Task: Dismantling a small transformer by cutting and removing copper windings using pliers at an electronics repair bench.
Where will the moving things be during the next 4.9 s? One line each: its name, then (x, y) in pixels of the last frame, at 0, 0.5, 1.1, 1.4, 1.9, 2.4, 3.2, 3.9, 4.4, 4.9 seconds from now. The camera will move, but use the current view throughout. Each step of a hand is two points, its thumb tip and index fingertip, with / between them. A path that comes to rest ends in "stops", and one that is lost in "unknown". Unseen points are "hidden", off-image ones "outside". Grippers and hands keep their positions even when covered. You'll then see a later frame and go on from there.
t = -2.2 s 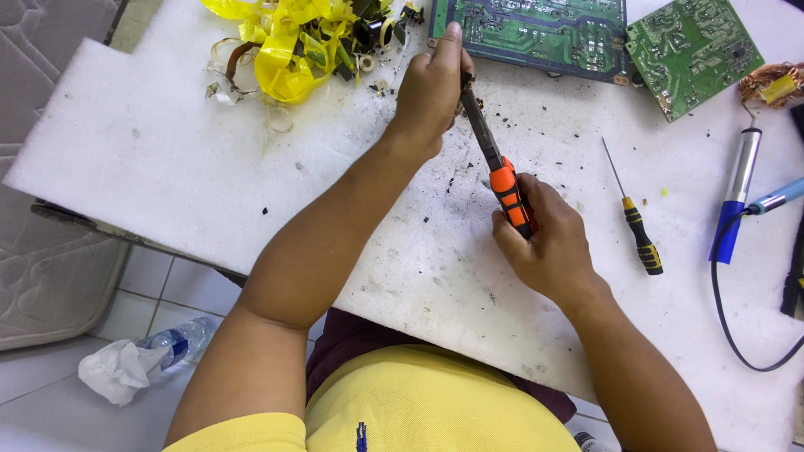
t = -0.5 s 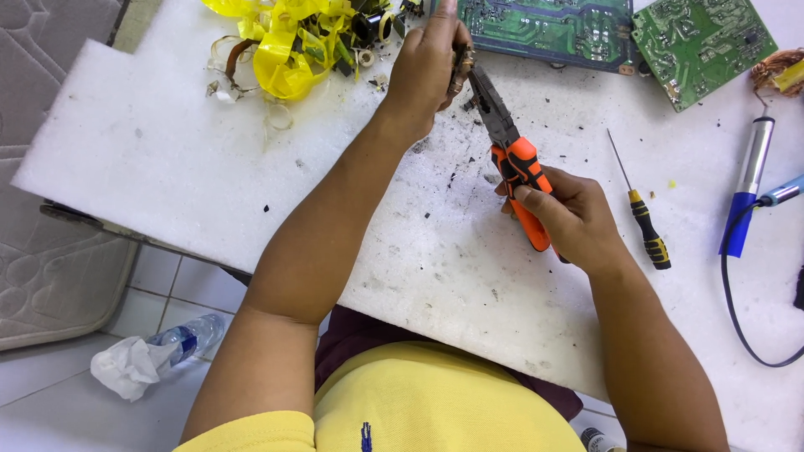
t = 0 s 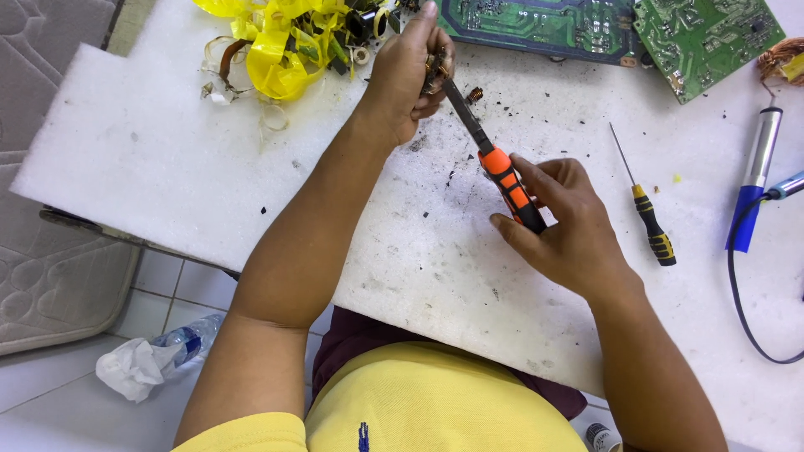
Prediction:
orange and black pliers: (496, 163) (506, 166) (514, 151) (508, 155) (505, 158) (508, 165) (503, 155) (509, 161) (502, 156) (496, 178)
small transformer with copper windings: (435, 72) (424, 64) (441, 73) (445, 76) (448, 80) (448, 87) (455, 75) (461, 62) (455, 62) (439, 47)
left hand: (434, 5)/(451, 61) (426, 6)/(440, 54) (438, 7)/(450, 63) (437, 9)/(450, 67) (440, 14)/(449, 69) (457, 29)/(458, 78) (452, 5)/(453, 31) (449, 26)/(451, 32) (442, 15)/(463, 57) (425, 12)/(444, 43)
right hand: (500, 224)/(511, 157) (527, 216)/(530, 193) (534, 198)/(533, 192) (530, 201)/(534, 200) (524, 204)/(532, 203) (501, 221)/(496, 173) (489, 200)/(505, 168) (512, 203)/(501, 212) (518, 191)/(492, 191) (518, 211)/(491, 195)

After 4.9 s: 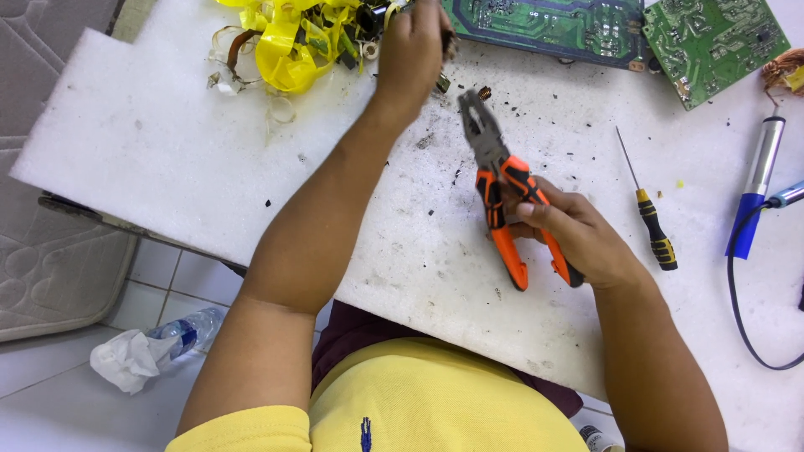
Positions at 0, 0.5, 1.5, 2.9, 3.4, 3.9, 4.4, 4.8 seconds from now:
orange and black pliers: (501, 176) (508, 165) (503, 184) (504, 177) (523, 171) (508, 188) (581, 143) (582, 134)
small transformer with copper windings: (447, 43) (448, 79) (446, 102) hidden hidden (455, 73) (453, 51) (504, 67)
left hand: (435, 6)/(452, 39) (463, 18)/(463, 75) (484, 45)/(464, 99) (483, 3)/(473, 68) (501, 40)/(485, 66) outside/(467, 59) (456, 23)/(485, 31) (516, 95)/(542, 38)
right hand: (523, 209)/(495, 193) (540, 202)/(512, 183) (539, 215)/(510, 207) (493, 219)/(488, 213) (524, 212)/(507, 204) (526, 242)/(482, 203) (588, 189)/(561, 157) (576, 198)/(559, 144)

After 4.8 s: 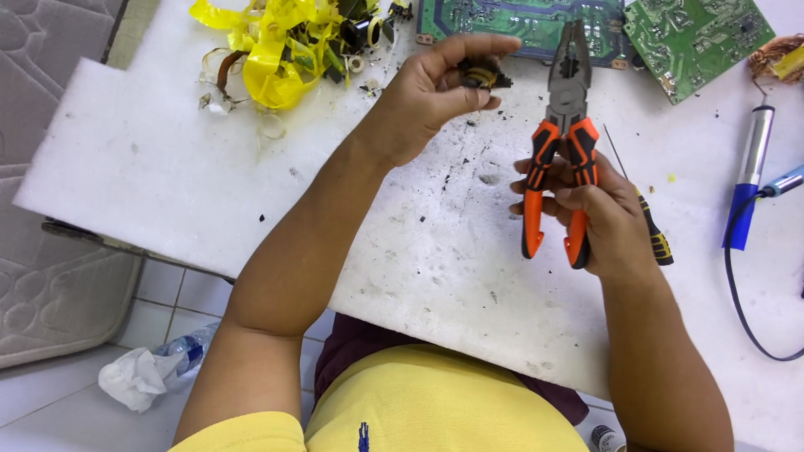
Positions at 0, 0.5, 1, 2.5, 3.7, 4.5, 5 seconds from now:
orange and black pliers: (565, 136) (561, 138) (533, 158) (534, 165) (545, 161) (580, 153) (580, 153)
small transformer with copper windings: (481, 75) (504, 82) (472, 54) (484, 46) (540, 109) (556, 144) (544, 137)
left hand: (495, 102)/(515, 46) (497, 95)/(531, 62) (481, 67)/(486, 2) (487, 61)/(489, 21) (539, 129)/(543, 94) (555, 161)/(561, 130) (543, 149)/(548, 125)
right hand: (563, 199)/(545, 146) (559, 195)/(544, 147) (537, 210)/(519, 161) (558, 222)/(525, 176) (554, 186)/(570, 152) (568, 170)/(575, 162) (559, 173)/(572, 140)

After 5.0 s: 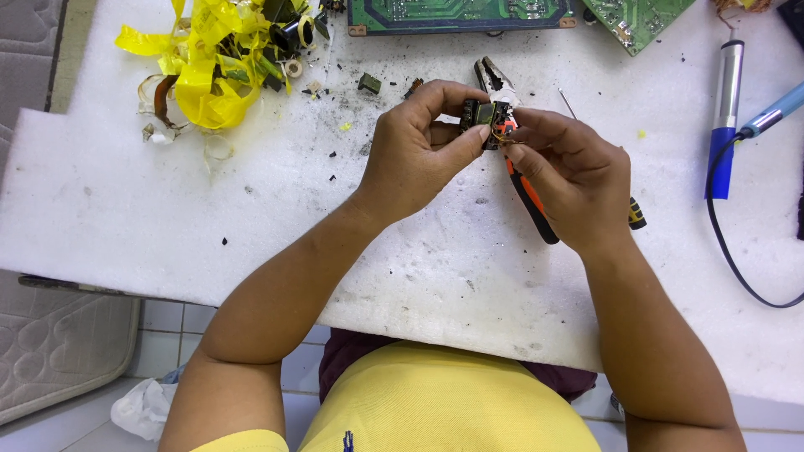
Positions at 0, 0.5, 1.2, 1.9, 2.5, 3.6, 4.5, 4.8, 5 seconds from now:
small transformer with copper windings: (485, 118) (486, 131) (493, 138) (488, 128) (486, 123) (486, 117) (486, 112) (479, 101) (476, 98)
left hand: (484, 131)/(485, 105) (487, 142)/(491, 118) (486, 144)/(496, 111) (478, 135)/(486, 103) (485, 130)/(485, 110) (485, 127)/(486, 98) (478, 122)/(478, 92) (472, 111)/(475, 81) (473, 106)/(475, 77)
right hand: (509, 153)/(517, 116) (519, 148)/(514, 140) (522, 153)/(511, 154) (521, 141)/(507, 141) (505, 142)/(504, 148) (514, 161)/(514, 155) (553, 146)/(551, 141) (501, 168)/(502, 168) (474, 192)/(471, 171)

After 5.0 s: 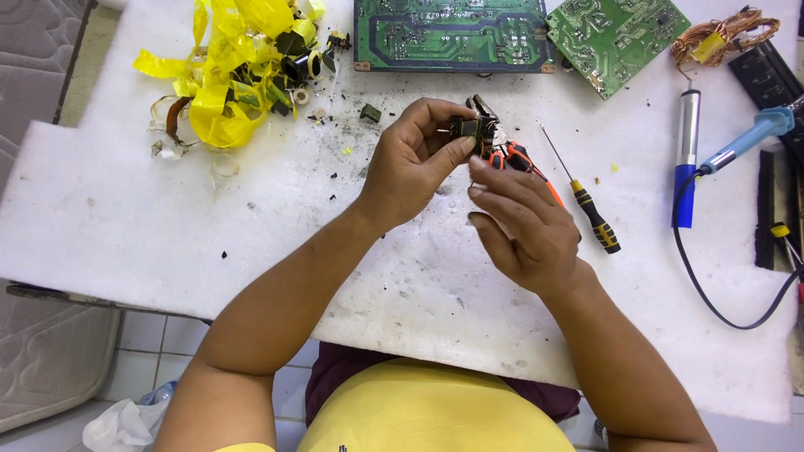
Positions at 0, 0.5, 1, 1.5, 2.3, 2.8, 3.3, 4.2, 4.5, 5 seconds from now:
small transformer with copper windings: (470, 131) (482, 150) (495, 158) (489, 154) (480, 152) (488, 165) (493, 165) (490, 160) stops
left hand: (467, 138)/(469, 112) (482, 167)/(497, 103) (488, 162)/(496, 158) (477, 152)/(481, 144) (480, 157)/(483, 134) (492, 172)/(502, 148) (493, 166)/(504, 145) (487, 168)/(492, 147) (484, 167)/(483, 142) (488, 167)/(489, 148)
right hand: (468, 213)/(466, 194) (507, 173)/(519, 139) (504, 178)/(506, 164) (504, 173)/(511, 153) (510, 176)/(513, 168) (521, 185)/(512, 197) (510, 184)/(501, 206) (535, 163)/(524, 186) (491, 179)/(509, 165) (502, 173)/(499, 181)

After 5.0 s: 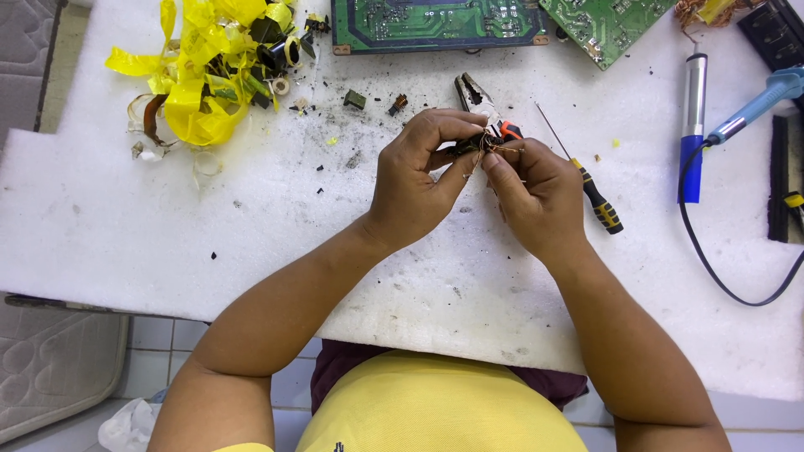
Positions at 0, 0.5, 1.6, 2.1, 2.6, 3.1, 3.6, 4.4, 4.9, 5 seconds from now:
small transformer with copper windings: (476, 143) (483, 141) (477, 132) (486, 143) (488, 150) (483, 158) (487, 168) (480, 146) (481, 156) (480, 157)
left hand: (476, 150)/(475, 130) (483, 148)/(482, 129) (470, 149)/(467, 122) (488, 172)/(499, 114) (488, 168)/(511, 123) (482, 162)/(500, 130) (489, 170)/(500, 142) (485, 162)/(485, 120) (487, 167)/(493, 130) (480, 164)/(490, 132)
right hand: (493, 156)/(491, 164) (504, 159)/(494, 182) (491, 164)/(486, 155) (498, 152)/(510, 131) (499, 149)/(508, 129) (501, 157)/(502, 149) (502, 162)/(503, 157) (510, 157)/(513, 153) (495, 162)/(501, 150) (501, 159)/(504, 158)

